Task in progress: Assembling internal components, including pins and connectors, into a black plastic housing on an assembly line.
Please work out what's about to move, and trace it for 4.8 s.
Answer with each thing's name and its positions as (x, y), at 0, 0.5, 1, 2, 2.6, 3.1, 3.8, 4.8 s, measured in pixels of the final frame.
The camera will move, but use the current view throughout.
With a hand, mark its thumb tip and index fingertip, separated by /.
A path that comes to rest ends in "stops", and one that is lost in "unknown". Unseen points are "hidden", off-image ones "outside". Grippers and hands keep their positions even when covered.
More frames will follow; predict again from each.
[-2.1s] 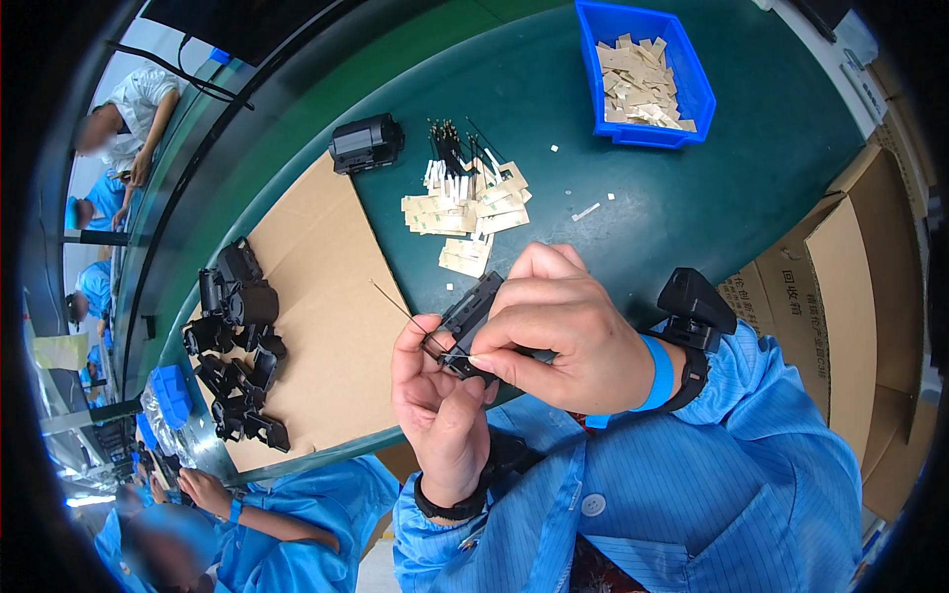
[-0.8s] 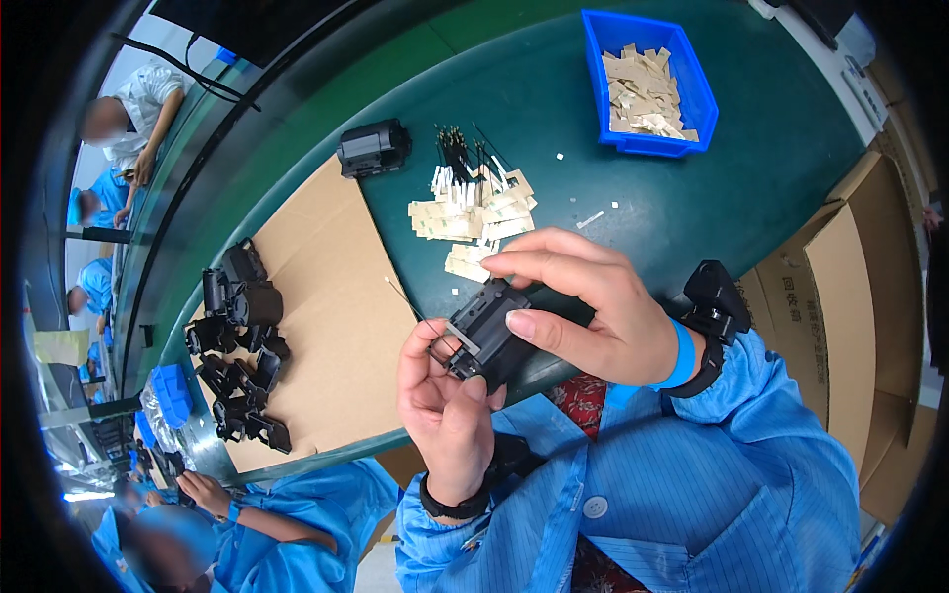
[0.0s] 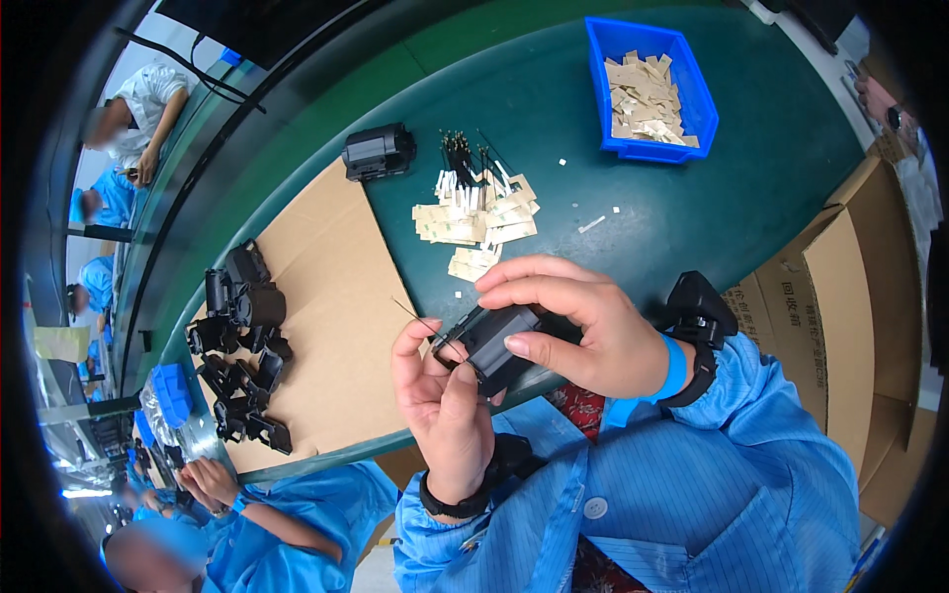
black plastic housing: (488, 342) (459, 350) (468, 344) (488, 332) (466, 330) stops
flex antenna with wire and white sleeve: (454, 350) hidden hidden (453, 348) (442, 355) (431, 349) stops
tan backing paper piece: hidden hidden hidden hidden hidden (479, 365) (488, 366) (667, 84)
left hand: (464, 366)/(427, 318) (440, 366)/(436, 317) (465, 350)/(444, 297) (447, 358)/(448, 304) (492, 371)/(423, 312) (472, 389)/(406, 310) (489, 375)/(402, 314) (477, 393)/(410, 309)
right hand: (519, 341)/(494, 303) (486, 348)/(465, 317) (493, 344)/(475, 306) (522, 318)/(497, 275) (509, 357)/(504, 320) (513, 378)/(505, 373) (509, 364)/(517, 350) (672, 105)/(674, 92)

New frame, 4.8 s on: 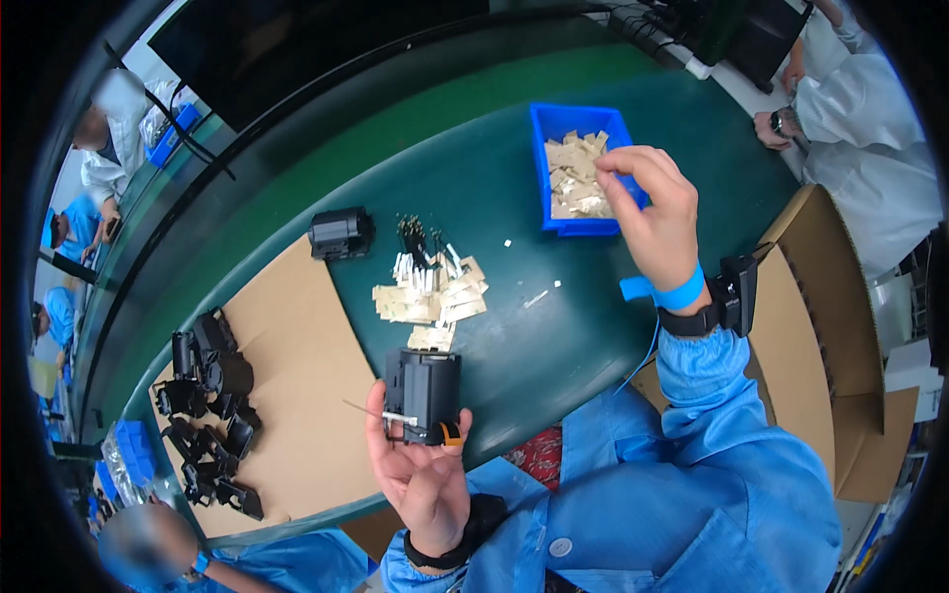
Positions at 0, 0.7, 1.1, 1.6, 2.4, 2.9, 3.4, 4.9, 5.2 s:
black plastic housing: (423, 396) (439, 391) (440, 390) (435, 393) (398, 398) (143, 319) stops
flex antenna with wire and white sleeve: (400, 418) (417, 413) (418, 411) (409, 415) (367, 404) hidden hidden hidden hidden
left hand: (443, 456)/(375, 382) (466, 430)/(394, 373) unknown
right hand: (605, 185)/(607, 173) (477, 410)/(486, 395) (475, 401)/(490, 389) (462, 407)/(462, 341) (481, 372)/(481, 348) unknown

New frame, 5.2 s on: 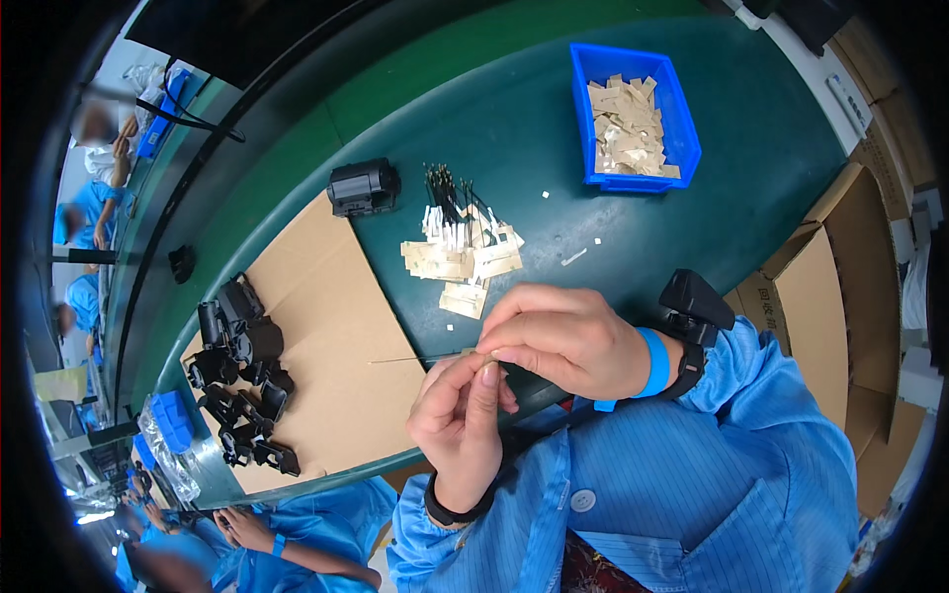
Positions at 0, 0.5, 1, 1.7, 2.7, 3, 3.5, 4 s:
flex antenna with wire and white sleeve: (474, 353) (505, 368) (478, 347) (483, 346) (474, 486) (536, 478) (427, 515) hidden
tan backing paper piece: (486, 354) (554, 224) (628, 95) hidden hidden hidden hidden hidden
left hand: (494, 366)/(496, 353) (500, 392)/(505, 370) (484, 376)/(486, 352) (487, 384)/(480, 354) (401, 422)/(352, 415) (353, 402)/(368, 386) (328, 411)/(352, 398) (386, 418)/(384, 404)
right hand: (505, 352)/(493, 344) (581, 212)/(576, 202) (641, 119)/(635, 108) (509, 372)/(489, 338) (390, 385)/(367, 362) (360, 384)/(342, 350) (343, 394)/(326, 368) (377, 384)/(372, 366)

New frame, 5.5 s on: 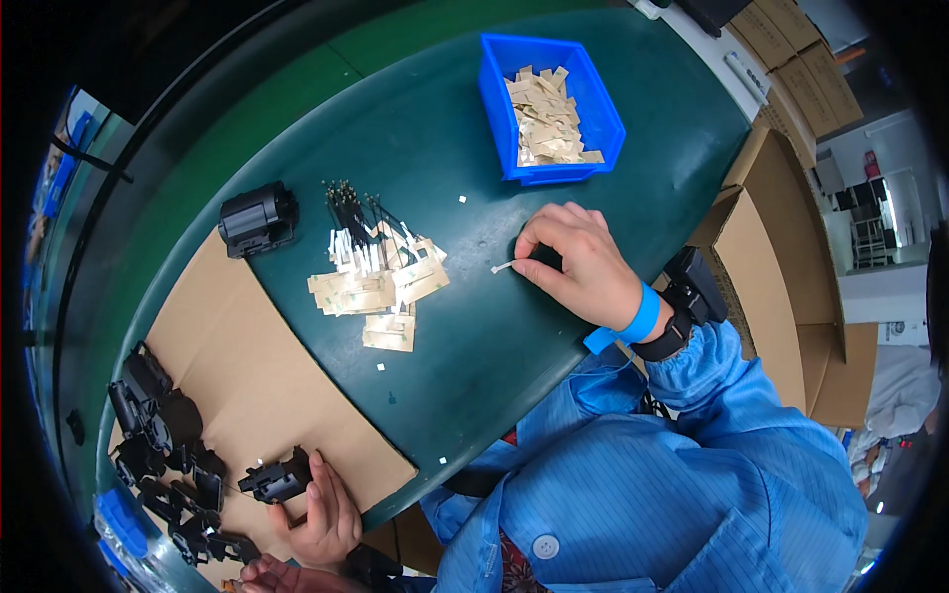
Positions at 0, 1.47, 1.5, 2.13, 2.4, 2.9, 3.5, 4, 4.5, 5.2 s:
flex antenna with wire and white sleeve: hidden outside outside (362, 499) (369, 489) (351, 499) (348, 496) (347, 496) (350, 498) (356, 501)
thin white strip: (504, 267) (316, 462) (302, 485) (255, 503) stops
left hand: (271, 492)/(300, 468) (320, 579)/(303, 547) (340, 553)/(310, 526) (344, 507)/(331, 488) (341, 496)/(328, 484) (350, 506)/(325, 500) (348, 499)/(320, 494) (350, 497)/(316, 495) (355, 495)/(315, 490) (349, 494)/(318, 482)
right hand: (524, 264)/(528, 256) (362, 408)/(353, 398) (342, 429)/(330, 421) (269, 472)/(257, 470) stops

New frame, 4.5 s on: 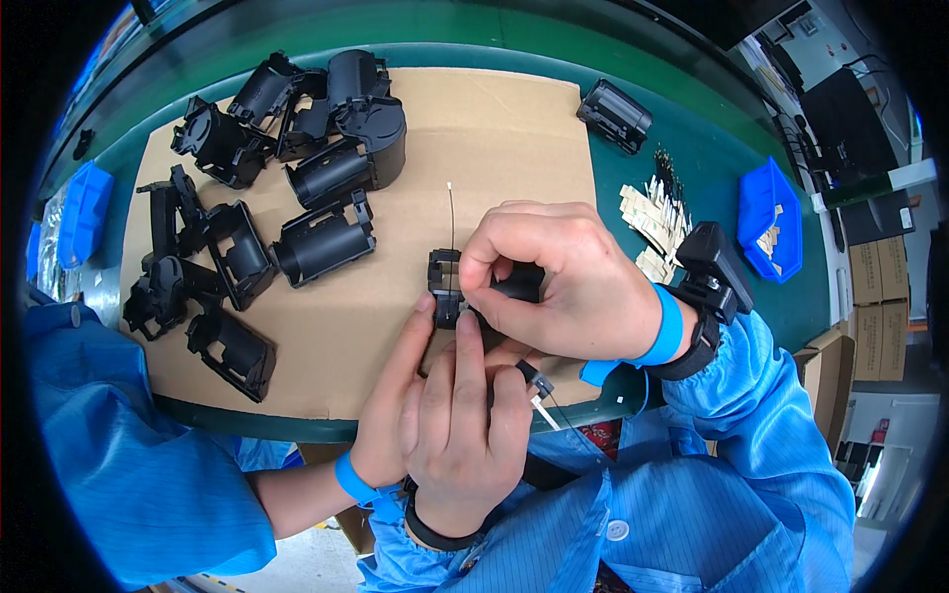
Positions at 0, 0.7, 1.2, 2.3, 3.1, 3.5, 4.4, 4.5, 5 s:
flex antenna with wire and white sleeve: (537, 384) (535, 392) (526, 387) (747, 334) (727, 277) (724, 286) (691, 316) (703, 316) (706, 319)
thin white strip: (463, 301) (464, 296) (468, 280) hidden hidden hidden hidden hidden hidden
left hand: (533, 386)/(498, 352) (525, 382)/(503, 347) (497, 379)/(492, 351) (733, 367)/(723, 343) (721, 303)/(707, 266) (714, 317)/(705, 301) (692, 329)/(690, 322) (692, 332)/(690, 323) (693, 337)/(690, 329)

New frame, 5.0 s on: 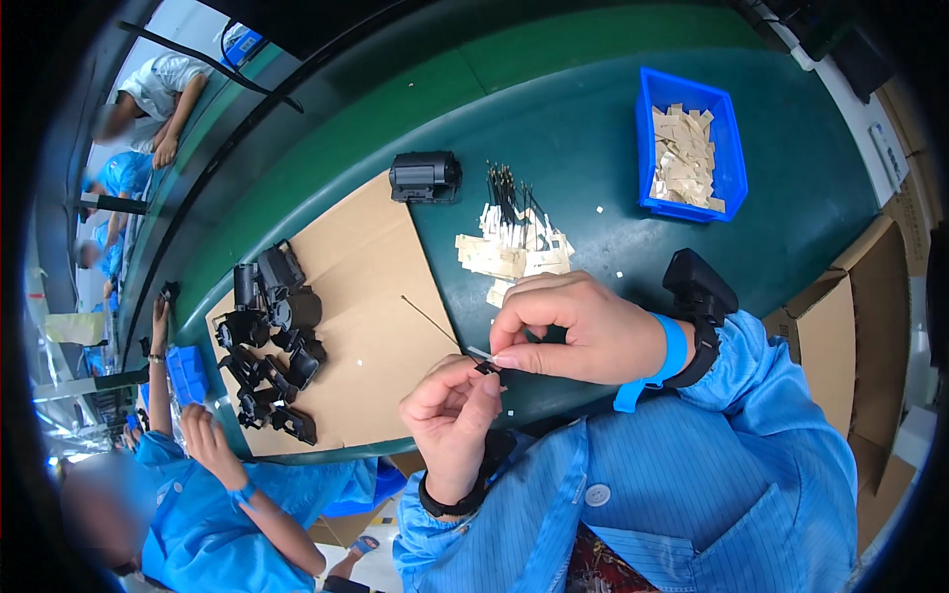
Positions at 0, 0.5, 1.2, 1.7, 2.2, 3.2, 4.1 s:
black plastic housing: (426, 176) (426, 176) (389, 178) (491, 312) (528, 366) (494, 335) (493, 334)
flex antenna with wire and white sleeve: (486, 366) (552, 297) (626, 239) (518, 407) (550, 352) (490, 361) (485, 361)
left hand: (491, 377)/(488, 371) (482, 334)/(450, 271) (403, 172)/(371, 145) (459, 326)/(473, 278) (521, 393)/(494, 312) (494, 401)/(454, 309) (497, 402)/(456, 309)
right hand: (508, 366)/(509, 353) (567, 300)/(571, 284) (633, 234)/(630, 225) (536, 394)/(538, 381) (564, 323)/(545, 321) (522, 368)/(526, 360) (513, 367)/(518, 360)

